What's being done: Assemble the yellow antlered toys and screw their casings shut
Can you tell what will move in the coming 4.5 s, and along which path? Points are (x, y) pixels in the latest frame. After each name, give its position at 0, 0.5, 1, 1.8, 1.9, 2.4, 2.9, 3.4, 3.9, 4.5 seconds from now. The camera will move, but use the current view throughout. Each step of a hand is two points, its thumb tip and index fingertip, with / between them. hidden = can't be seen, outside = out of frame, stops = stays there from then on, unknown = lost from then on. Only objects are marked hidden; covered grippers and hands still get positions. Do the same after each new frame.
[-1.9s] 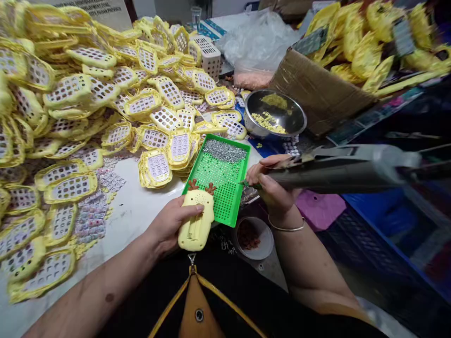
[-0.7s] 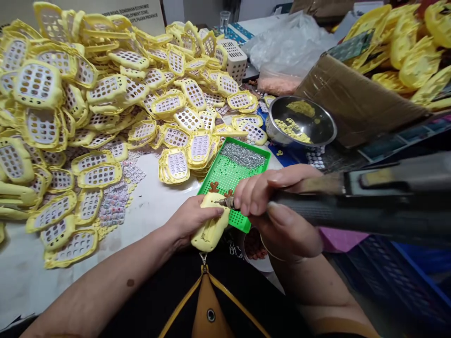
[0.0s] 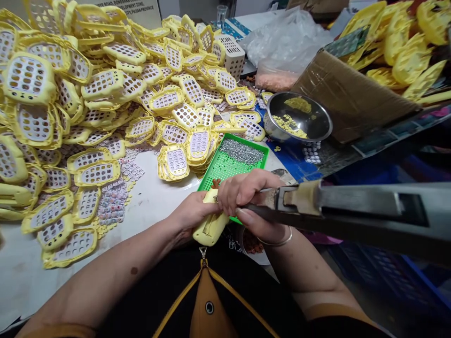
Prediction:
yellow antlered toy: (211, 220) (211, 215) (213, 215) (201, 188) (201, 188) (203, 189) (203, 188) (192, 179) (206, 192) (206, 192)
grey electric screwdriver: (357, 192) (393, 179) (350, 165) hidden hidden hidden hidden hidden (374, 192) (341, 170)
left hand: (231, 209)/(225, 206) (229, 203)/(225, 202) (227, 201)/(225, 197) (210, 184)/(197, 170) (211, 185)/(198, 171) (213, 190)/(203, 174) (211, 181)/(202, 169) (199, 173)/(187, 161) (216, 188)/(206, 174) (213, 184)/(204, 172)

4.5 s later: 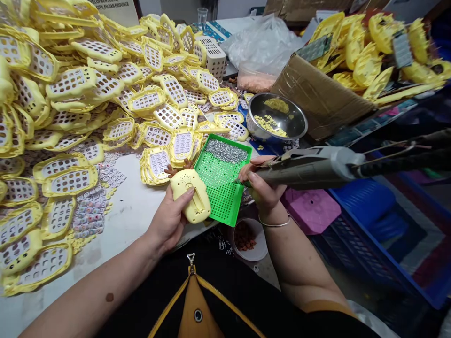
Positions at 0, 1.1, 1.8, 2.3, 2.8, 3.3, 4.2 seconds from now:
yellow antlered toy: (190, 195) (191, 192) (170, 186) (120, 203) (121, 213) (125, 219) (124, 220)
grey electric screwdriver: (310, 168) hidden hidden hidden (271, 274) stops
left hand: (197, 187)/(188, 175) (197, 186)/(184, 176) (168, 190)/(153, 180) (103, 215)/(99, 206) (97, 228)/(95, 216) (99, 236)/(99, 221) (98, 235)/(106, 220)
right hand: (251, 174)/(255, 162) (209, 263)/(222, 262) (225, 276)/(239, 264) (247, 234)/(262, 216) (220, 260)/(227, 257) (191, 242)/(196, 249) (249, 282)/(244, 260)

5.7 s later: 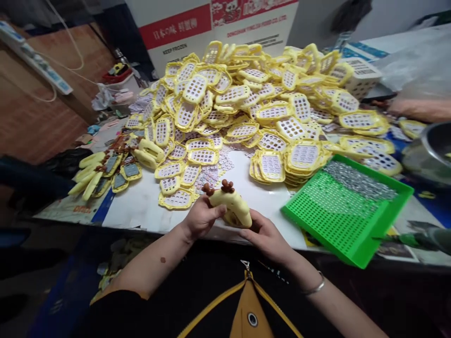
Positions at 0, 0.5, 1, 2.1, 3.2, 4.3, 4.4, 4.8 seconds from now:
yellow antlered toy: (230, 207) (94, 186) stops
yellow antlered casing with circuit board: (130, 171) (130, 171) (123, 176) (212, 204) (216, 214) (213, 197) (215, 198) (226, 190)
yellow keypad casing half: (271, 166) (271, 166) (271, 166) (235, 199) (244, 210) (233, 199) (230, 199) (234, 191)
left hand: (231, 210)/(231, 194) (121, 193)/(115, 185) (126, 170)/(108, 159) (216, 196)/(219, 189) (222, 205)/(224, 193) (218, 195)/(221, 184) (224, 197)/(224, 184) (239, 200)/(235, 183)
right hand: (238, 231)/(231, 209) (230, 233)/(226, 228) (234, 213)/(231, 213) (247, 223)/(232, 218) (252, 196)/(235, 191) (234, 214)/(231, 188) (227, 214)/(229, 187) (224, 213)/(230, 186)

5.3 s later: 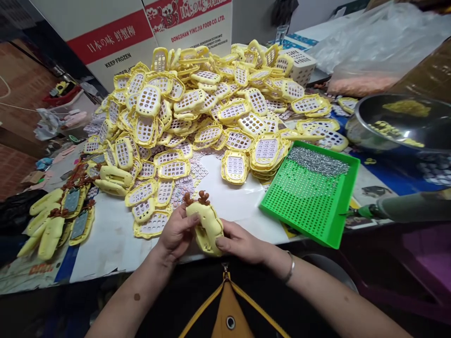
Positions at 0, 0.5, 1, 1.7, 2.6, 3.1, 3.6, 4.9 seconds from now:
yellow antlered casing with circuit board: (205, 227) (207, 221) (210, 220) (219, 217) (224, 217) (216, 222) (218, 228) (222, 219)
yellow keypad casing half: (214, 225) (215, 220) (216, 219) (219, 212) (223, 214) (216, 218) (217, 224) (222, 216)
left hand: (200, 214)/(203, 200) (208, 215)/(202, 202) (207, 217)/(206, 207) (223, 222)/(222, 209) (216, 227)/(219, 214) (212, 228)/(219, 217) (207, 231)/(214, 219) (213, 222)/(222, 213)
right hand: (212, 247)/(199, 234) (207, 228)/(217, 228) (213, 230)/(215, 228) (225, 223)/(220, 216) (229, 217)/(235, 211) (219, 223)/(218, 217) (219, 225)/(221, 218) (220, 220)/(221, 214)

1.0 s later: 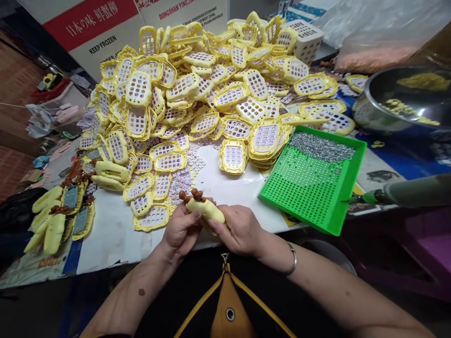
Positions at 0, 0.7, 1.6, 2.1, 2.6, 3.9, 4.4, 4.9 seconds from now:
yellow antlered casing with circuit board: (206, 213) (215, 210) (221, 209) (213, 215) (215, 220) (220, 212) (213, 214) (223, 222)
yellow keypad casing half: (213, 211) (215, 205) (221, 206) (213, 211) (214, 216) (219, 208) (212, 211) (222, 218)
left hand: (203, 211)/(202, 200) (220, 214)/(219, 201) (214, 219)/(216, 206) (210, 220)/(216, 209) (205, 224)/(212, 211) (210, 214)/(219, 205) (210, 218)/(214, 207) (219, 229)/(223, 218)
right hand: (210, 223)/(212, 220) (222, 215)/(217, 208) (227, 209)/(233, 202) (216, 216)/(215, 209) (216, 217)/(219, 210) (217, 213)/(218, 206) (218, 215)/(215, 206) (218, 223)/(216, 215)

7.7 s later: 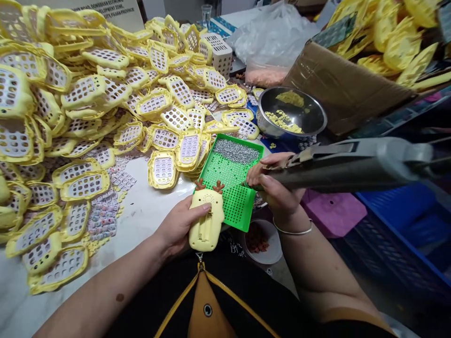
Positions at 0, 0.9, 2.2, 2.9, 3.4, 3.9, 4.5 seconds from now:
grey electric screwdriver: (342, 167) (351, 174) (358, 216) (338, 163) (328, 164) (347, 191) hidden
left hand: (214, 205)/(215, 200) (217, 211)/(216, 201) (223, 213)/(218, 202) (223, 212)/(218, 201) (223, 212)/(218, 202) (223, 214)/(218, 205) (222, 215)/(218, 210)
right hand: (260, 177)/(264, 163) (269, 174)/(271, 164) (277, 241)/(270, 224) (265, 173)/(268, 162) (258, 173)/(260, 164) (264, 227)/(267, 203) unknown

